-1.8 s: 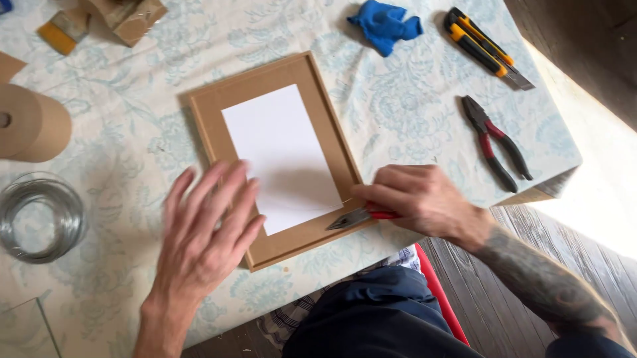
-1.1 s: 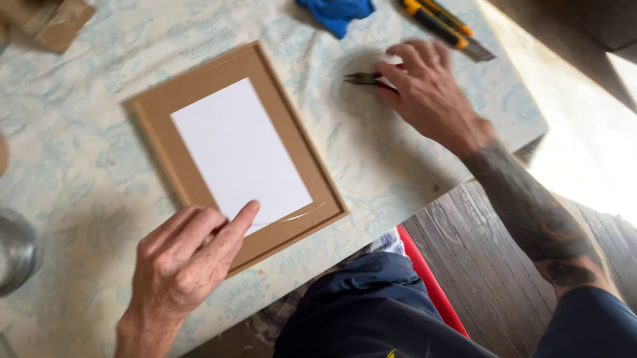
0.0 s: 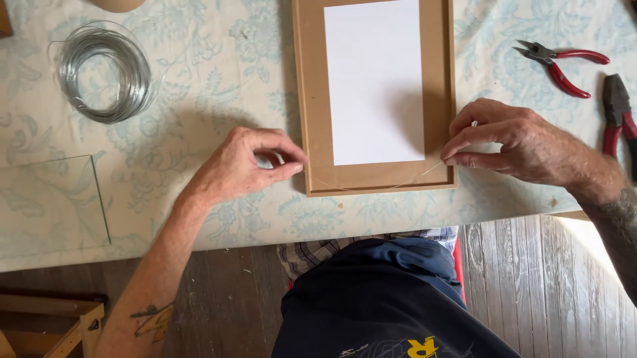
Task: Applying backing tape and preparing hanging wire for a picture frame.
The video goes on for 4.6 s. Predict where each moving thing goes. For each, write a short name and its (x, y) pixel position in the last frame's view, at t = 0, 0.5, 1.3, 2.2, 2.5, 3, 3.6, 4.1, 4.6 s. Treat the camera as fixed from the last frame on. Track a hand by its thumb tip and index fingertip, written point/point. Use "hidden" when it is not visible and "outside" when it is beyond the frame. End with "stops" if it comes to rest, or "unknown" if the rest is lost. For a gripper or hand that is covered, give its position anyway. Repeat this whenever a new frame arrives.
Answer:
cut length of silver wire: (376, 190) (376, 172) (371, 164) (369, 167) (371, 163) (373, 166) (375, 165) (371, 166) (364, 169)
left hand: (299, 170)/(306, 164) (292, 157)/(284, 133) (278, 155)/(259, 130) (278, 162)/(260, 135) (284, 156)/(260, 132) (277, 157)/(253, 131) (278, 154)/(252, 128) (276, 156)/(250, 132) (303, 215)/(306, 214)
right hand: (460, 166)/(443, 156) (460, 147)/(462, 140) (467, 159)/(475, 141) (468, 159)/(473, 146) (470, 154)/(476, 141) (472, 160)/(481, 139) (475, 155)/(483, 140) (471, 162)/(480, 146) (501, 102)/(495, 99)

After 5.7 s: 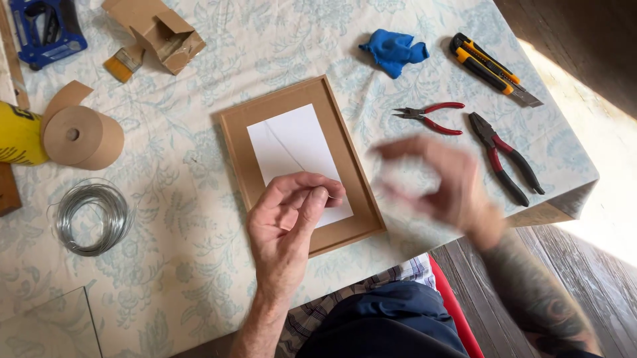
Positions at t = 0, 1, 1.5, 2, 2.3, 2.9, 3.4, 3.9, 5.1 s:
small red-handled pliers: (426, 116) (370, 195) (359, 199) (356, 209) (357, 212) (358, 215) (366, 204) (366, 208) (357, 253)
cut length of silver wire: (287, 151) (329, 185) (340, 172) (363, 139) (368, 142) (373, 143) (372, 149) (374, 149) (366, 225)
left hand: (322, 197)/(322, 185) (336, 210)/(338, 161) (337, 212)/(345, 170) (340, 219)/(349, 172) (343, 222)/(352, 175) (345, 226)/(354, 176) (338, 215)/(333, 159) (383, 226)/(365, 224) (372, 268)/(372, 267)
right hand: (377, 190)/(379, 157) (366, 208)/(353, 187) (358, 211)/(351, 191) (352, 222)/(348, 203) (353, 224)/(354, 217) (357, 230)/(353, 220) (359, 213)/(350, 196) (414, 235)/(340, 178) (368, 237)/(352, 224)

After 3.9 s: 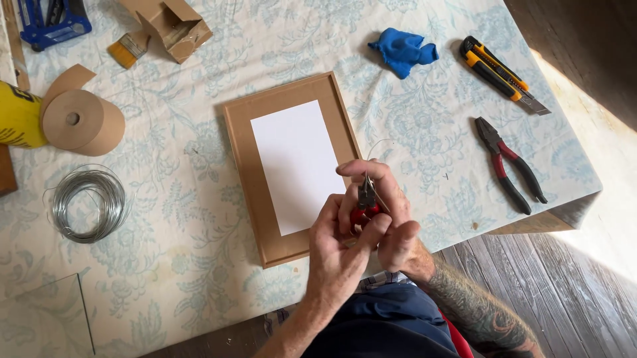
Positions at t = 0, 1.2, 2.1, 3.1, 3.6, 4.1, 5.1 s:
small red-handled pliers: (366, 205) (355, 251) (347, 252) (341, 254) (333, 232) (331, 218) (351, 250)
cut length of silver wire: (378, 144) (367, 221) (422, 220) (372, 269) (405, 215) (355, 193) (440, 241)
left hand: (383, 223)/(364, 221) (371, 265)/(371, 264) (364, 268)/(371, 256) (363, 264)/(355, 250) (352, 233)/(347, 231) (345, 226)/(343, 225) (371, 256)/(361, 261)
right hand: (418, 231)/(342, 173) (370, 232)/(354, 219) (375, 242)/(363, 233) (379, 260)/(362, 247) (361, 228)/(356, 216) (360, 230)/(359, 212) (417, 201)/(400, 199)

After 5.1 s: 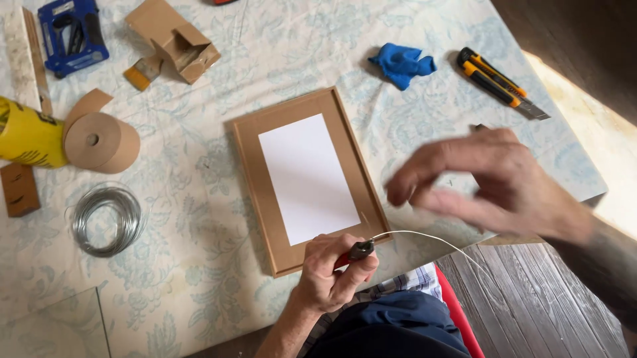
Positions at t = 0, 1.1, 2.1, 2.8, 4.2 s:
small red-handled pliers: (355, 254) (339, 246) (341, 239) (346, 240) (348, 233)
cut length of silver wire: (442, 242) (388, 219) (348, 214) (363, 224) (373, 219)
left hand: (375, 259)/(366, 264) (358, 249)/(358, 258) (357, 243)/(350, 248) (361, 245)/(351, 249) (362, 240)/(353, 241)
right hand: (415, 202)/(400, 201) (380, 182)/(366, 170) (363, 239)/(354, 214) (370, 230)/(364, 212) (385, 229)/(378, 224)

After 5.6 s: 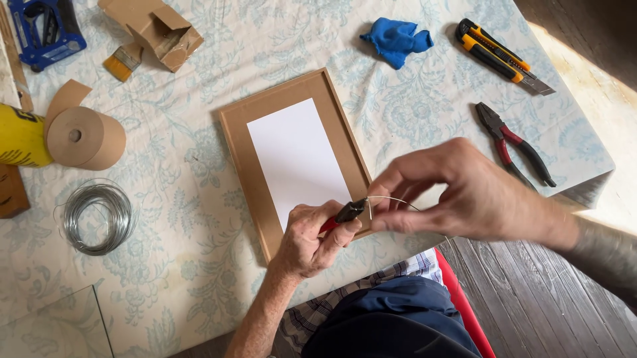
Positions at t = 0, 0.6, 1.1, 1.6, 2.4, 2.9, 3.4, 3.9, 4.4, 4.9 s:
small red-handled pliers: (344, 215) (346, 213) (346, 214) (349, 225) (354, 230) (354, 227) (353, 223) (352, 223) (352, 227) (352, 220)
cut length of silver wire: (400, 201) (456, 228) (368, 197) (379, 210) (381, 216) (384, 208) (378, 204) (423, 210) (452, 230) (375, 201)
left hand: (356, 224)/(351, 225) (359, 221)/(352, 224) (358, 222)/(349, 227) (361, 234)/(361, 231) (369, 239)/(356, 243) (369, 236)/(357, 241) (369, 233)/(358, 239) (366, 232)/(359, 237) (367, 236)/(361, 237) (366, 231)/(359, 234)
right hand: (381, 228)/(370, 212) (380, 194)/(379, 209) (385, 207)/(369, 184) (394, 225)/(385, 233) (385, 238)/(381, 200) (392, 205)/(384, 204) (392, 210)/(384, 192) (386, 233)/(384, 200) (388, 205)/(388, 222) (385, 212)/(380, 192)

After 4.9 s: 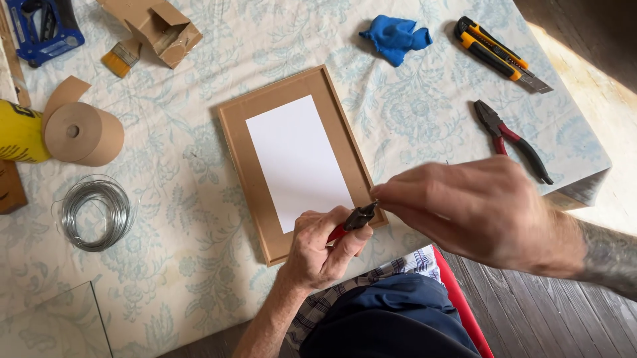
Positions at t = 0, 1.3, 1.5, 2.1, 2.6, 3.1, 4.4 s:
small red-handled pliers: (353, 221) (376, 201) (380, 201) (379, 169) (379, 170) (375, 173) (397, 177)
cut length of silver wire: (377, 202) (453, 150) (349, 192) (380, 58) (358, 140) (347, 85) (375, 108)
left hand: (367, 231)/(360, 234) (347, 184)/(349, 184) (350, 187)/(350, 185) (366, 161)/(363, 159) (369, 166)/(360, 137) (368, 173)/(360, 147) (375, 156)/(379, 147)
right hand: (388, 213)/(382, 192) (373, 218)/(392, 233) (378, 215)/(389, 234) (371, 184)/(370, 175) (375, 179)/(383, 178) (380, 188)/(383, 182) (388, 186)/(397, 202)

